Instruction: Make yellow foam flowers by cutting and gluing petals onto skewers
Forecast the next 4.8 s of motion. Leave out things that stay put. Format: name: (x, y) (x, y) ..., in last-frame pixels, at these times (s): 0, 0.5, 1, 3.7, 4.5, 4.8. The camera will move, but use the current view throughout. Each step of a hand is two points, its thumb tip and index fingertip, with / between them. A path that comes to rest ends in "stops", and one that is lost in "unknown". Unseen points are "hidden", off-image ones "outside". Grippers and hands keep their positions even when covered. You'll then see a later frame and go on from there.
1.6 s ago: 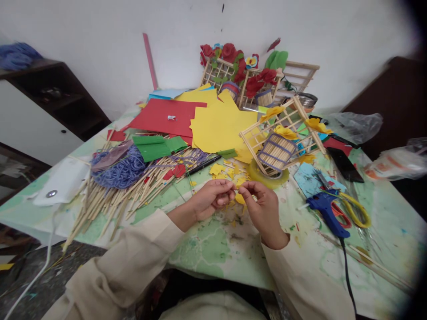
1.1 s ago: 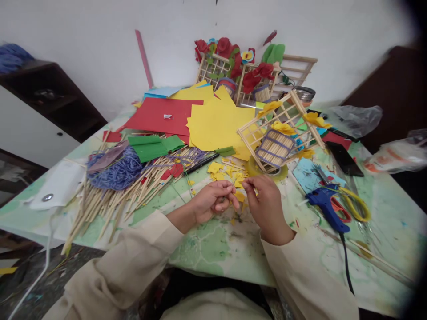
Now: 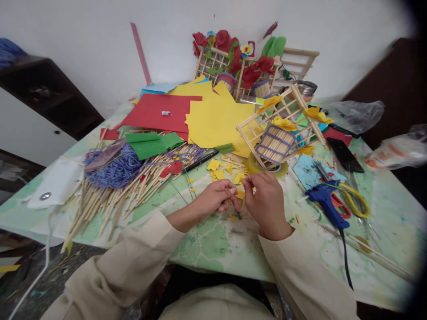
yellow foam flower on thin stem: (240, 190) (242, 188) (242, 189) hidden (241, 181) (241, 182)
left hand: (238, 189)/(235, 195) (238, 189)/(235, 193) (239, 190)/(235, 194) (217, 170)/(221, 176) (237, 184)/(236, 188) (235, 186)/(237, 190)
right hand: (246, 181)/(244, 186) (250, 178)/(249, 175) (247, 180)/(246, 183) (216, 168)/(218, 172) (246, 176)/(246, 177) (246, 176)/(245, 178)

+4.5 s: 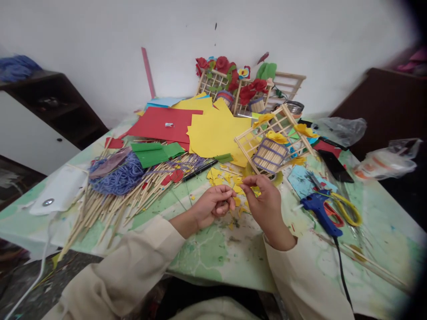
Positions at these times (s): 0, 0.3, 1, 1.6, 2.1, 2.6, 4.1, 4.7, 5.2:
left hand: (235, 192)/(234, 196) (233, 193)/(235, 197) (234, 195)/(235, 199) (236, 197)/(234, 200) (235, 192)/(235, 196) (240, 198)/(240, 198) (240, 203)/(235, 204) (244, 209)/(242, 211) (240, 205)/(239, 206)
right hand: (243, 184)/(243, 185) (243, 184)/(242, 186) (242, 185)/(244, 185) (243, 185)/(244, 185) (251, 183)/(256, 177) (238, 191)/(237, 192) (239, 196)/(240, 197) (245, 196)/(249, 207) (237, 196)/(237, 199)

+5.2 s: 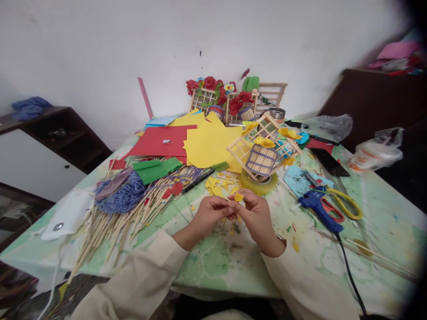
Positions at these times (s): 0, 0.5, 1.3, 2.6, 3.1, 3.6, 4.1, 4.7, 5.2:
yellow foam flower on thin stem: (238, 197) (239, 199) (238, 195) (239, 179) (236, 190) (233, 193) (233, 194) (219, 187) (224, 188)
left hand: (235, 209)/(235, 210) (236, 210)/(235, 210) (233, 211)/(235, 209) (240, 195)/(237, 187) (233, 201)/(233, 201) (233, 201)/(231, 211) (233, 202)/(234, 207) (220, 192)/(217, 191) (223, 196)/(220, 193)
right hand: (230, 201)/(231, 204) (233, 200)/(236, 208) (236, 201)/(237, 204) (236, 187)/(238, 188) (244, 197)/(238, 194) (243, 197)/(235, 193) (245, 194)/(241, 195) (216, 213)/(214, 211) (219, 210)/(220, 217)

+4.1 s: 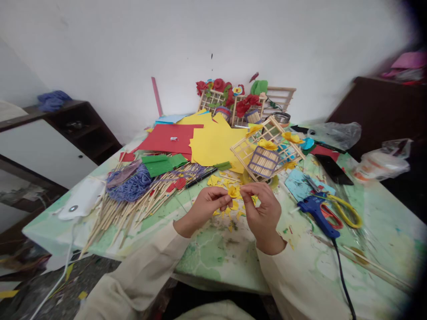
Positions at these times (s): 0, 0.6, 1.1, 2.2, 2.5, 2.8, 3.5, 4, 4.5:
yellow foam flower on thin stem: (233, 191) (220, 183) (224, 185) (235, 192) (236, 193) (222, 180) (205, 163) (214, 168) (220, 178)
blue hot glue gun: (314, 210) (314, 210) (314, 210) (314, 210) (314, 210) (314, 210) (312, 204) (312, 206) (337, 204)
left hand: (232, 198)/(232, 204) (220, 188)/(218, 187) (223, 191)/(220, 189) (230, 200)/(233, 200) (232, 203)/(234, 202) (221, 190)/(219, 189) (208, 176)/(207, 173) (214, 181)/(213, 180) (217, 183)/(216, 184)
right hand: (244, 191)/(240, 192) (215, 208)/(213, 206) (219, 206)/(219, 212) (222, 205)/(217, 205) (223, 206)/(216, 207) (221, 208)/(213, 211) (308, 209)/(323, 208) (310, 213)/(318, 213) (317, 217)/(328, 210)

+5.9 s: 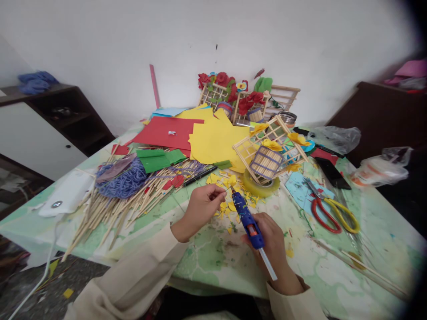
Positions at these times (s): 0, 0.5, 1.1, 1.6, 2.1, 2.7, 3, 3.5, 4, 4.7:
yellow foam flower on thin stem: (231, 181) (231, 182) (234, 183) (233, 182) (208, 160) (216, 167) (218, 167) (215, 166) (213, 163) (218, 166)
blue hot glue gun: (247, 220) (247, 220) (247, 220) (249, 220) (317, 207) (311, 215) stops
small yellow foam petal: hidden hidden hidden hidden hidden hidden (233, 205) (221, 204) (233, 204) (234, 196)
left hand: (226, 194)/(226, 196) (228, 192)/(225, 195) (229, 192)/(227, 195) (229, 192)/(229, 197) (209, 173)/(209, 175) (215, 178)/(215, 180) (216, 179)/(216, 181) (214, 178)/(214, 179) (212, 175)/(212, 177) (216, 179)/(215, 181)
right hand: (243, 228)/(245, 223) (243, 227)/(246, 224) (244, 226)/(246, 222) (246, 224)/(248, 222) (307, 214)/(319, 215) (237, 204)/(236, 206) (242, 200)/(238, 202) (226, 203)/(217, 203) (234, 193)/(229, 192) (236, 197)/(235, 198)

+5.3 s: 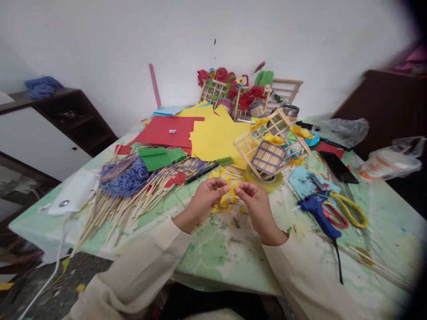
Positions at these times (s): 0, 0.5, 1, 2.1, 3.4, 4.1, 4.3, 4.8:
yellow foam flower on thin stem: (232, 182) (232, 185) (233, 187) (238, 189) stops
left hand: (231, 188)/(227, 186) (230, 190)/(225, 187) (230, 190)/(228, 190) (231, 189)/(236, 194) (232, 194)/(239, 201) stops
right hand: (234, 188)/(237, 189) (241, 186)/(240, 177) (235, 191)/(236, 190) (242, 186)/(242, 187) (243, 187)/(241, 184) (239, 187)/(239, 189) (241, 187)/(239, 187) (244, 186)/(244, 184)

